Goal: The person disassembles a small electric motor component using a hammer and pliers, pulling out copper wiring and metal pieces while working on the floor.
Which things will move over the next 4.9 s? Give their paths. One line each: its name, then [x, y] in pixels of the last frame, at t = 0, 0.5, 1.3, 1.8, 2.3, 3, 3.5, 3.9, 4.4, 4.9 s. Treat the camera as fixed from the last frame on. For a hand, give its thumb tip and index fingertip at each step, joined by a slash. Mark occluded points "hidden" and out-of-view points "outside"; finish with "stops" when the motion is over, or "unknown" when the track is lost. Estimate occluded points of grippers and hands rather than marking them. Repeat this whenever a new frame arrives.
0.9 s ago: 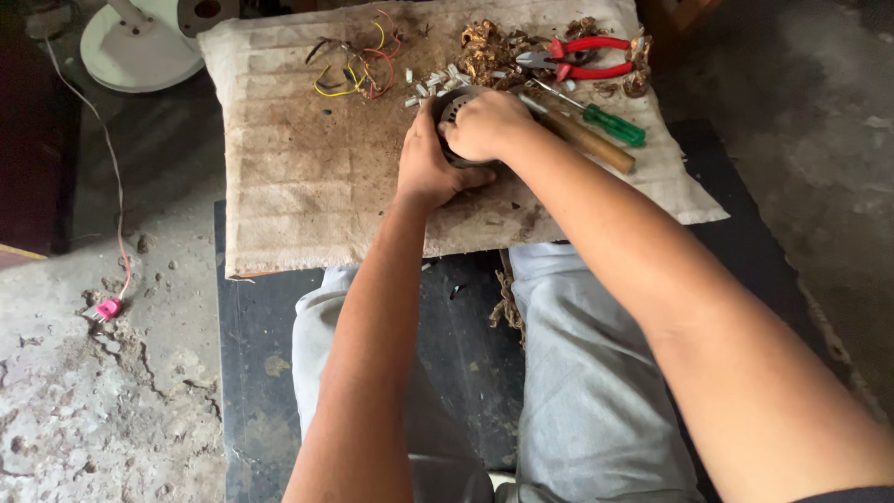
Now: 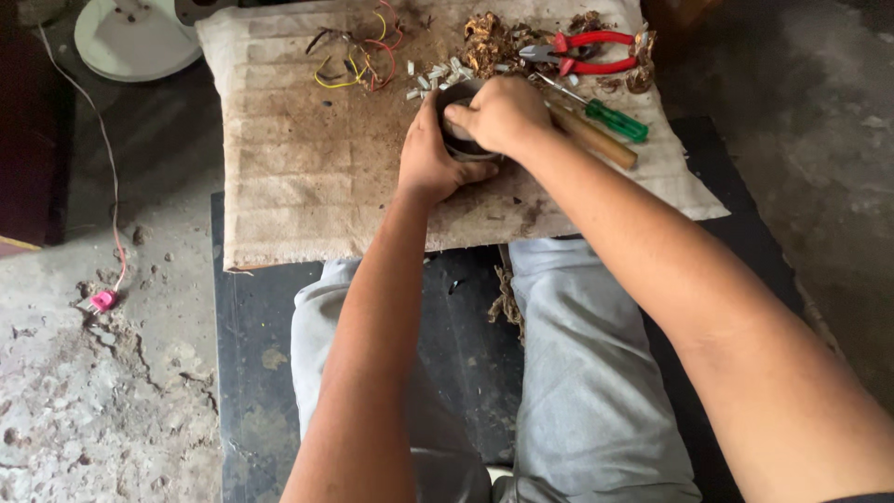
left hand: [490, 173]/[428, 91] [492, 174]/[428, 88] [486, 175]/[430, 90] [487, 166]/[441, 82] [486, 163]/[433, 88] [492, 172]/[424, 88] [494, 176]/[424, 91] [492, 175]/[425, 91] [494, 172]/[426, 90] [449, 155]/[406, 84]
right hand: [447, 114]/[475, 125] [479, 142]/[479, 133] [455, 144]/[468, 141] [486, 116]/[489, 114] [469, 135]/[474, 135] [480, 140]/[483, 124] [473, 145]/[475, 133] [475, 140]/[477, 131] [499, 62]/[490, 55] [547, 94]/[556, 96]

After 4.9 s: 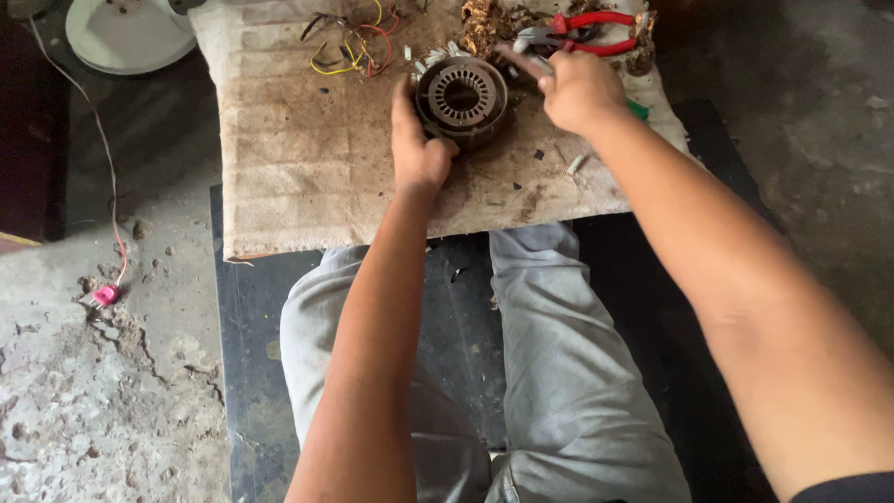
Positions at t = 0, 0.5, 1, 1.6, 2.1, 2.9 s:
wooden-handled hammer: hidden [539, 77] [536, 50] [552, 107] [569, 99] [565, 111]
flat tapered metal chisel: [521, 61] [469, 101] [464, 119] [466, 112] [393, 100] [284, 80]
left hand: [449, 143]/[404, 72] [494, 147]/[415, 71] [491, 139]/[440, 73] [464, 114]/[458, 106] [448, 89]/[401, 57] [466, 137]/[443, 49]
right hand: [548, 78]/[558, 81] [519, 67]/[531, 82] [526, 39]/[530, 59] [536, 68]/[531, 102] [545, 81]/[546, 86] [537, 97]/[540, 96]

